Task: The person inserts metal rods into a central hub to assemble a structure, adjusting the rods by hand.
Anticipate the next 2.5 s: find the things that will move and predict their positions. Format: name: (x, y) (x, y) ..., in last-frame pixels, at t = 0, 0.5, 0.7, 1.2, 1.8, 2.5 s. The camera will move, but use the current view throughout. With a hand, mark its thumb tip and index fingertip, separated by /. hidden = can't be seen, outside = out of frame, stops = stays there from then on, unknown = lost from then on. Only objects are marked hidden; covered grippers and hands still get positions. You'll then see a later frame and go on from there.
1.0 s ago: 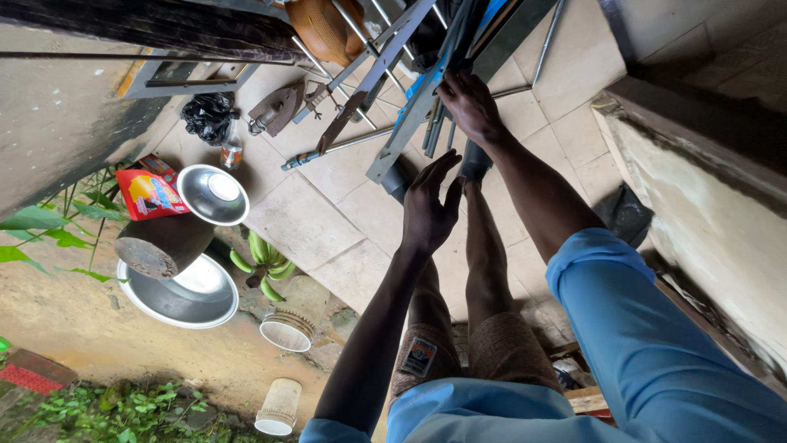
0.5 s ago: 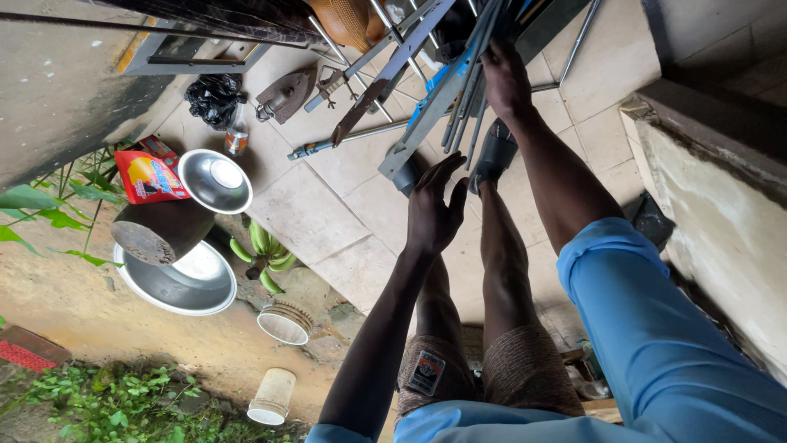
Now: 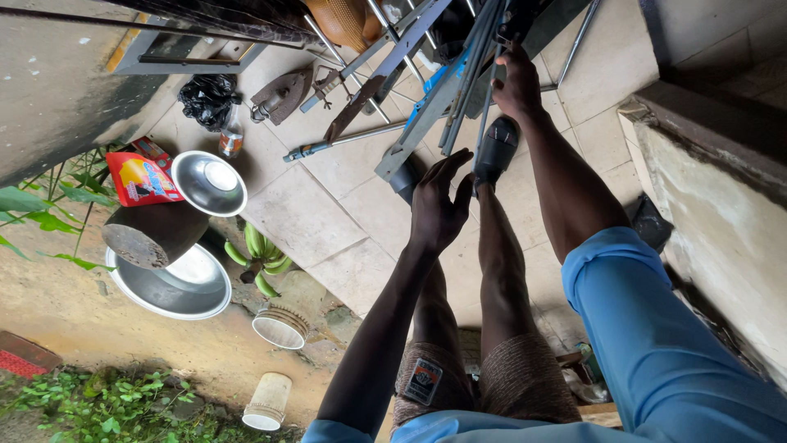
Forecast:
thin grey metal rod: (487, 105) (491, 111) (499, 133) (506, 346) outside outside
left hand: (472, 180)/(468, 150) (482, 196)/(480, 165) (480, 224)/(481, 193) (488, 414)/(481, 380) outside outside
right hand: (495, 80)/(500, 59) (490, 114)/(497, 100) (488, 155)/(493, 135) (518, 361)/(525, 347) outside outside

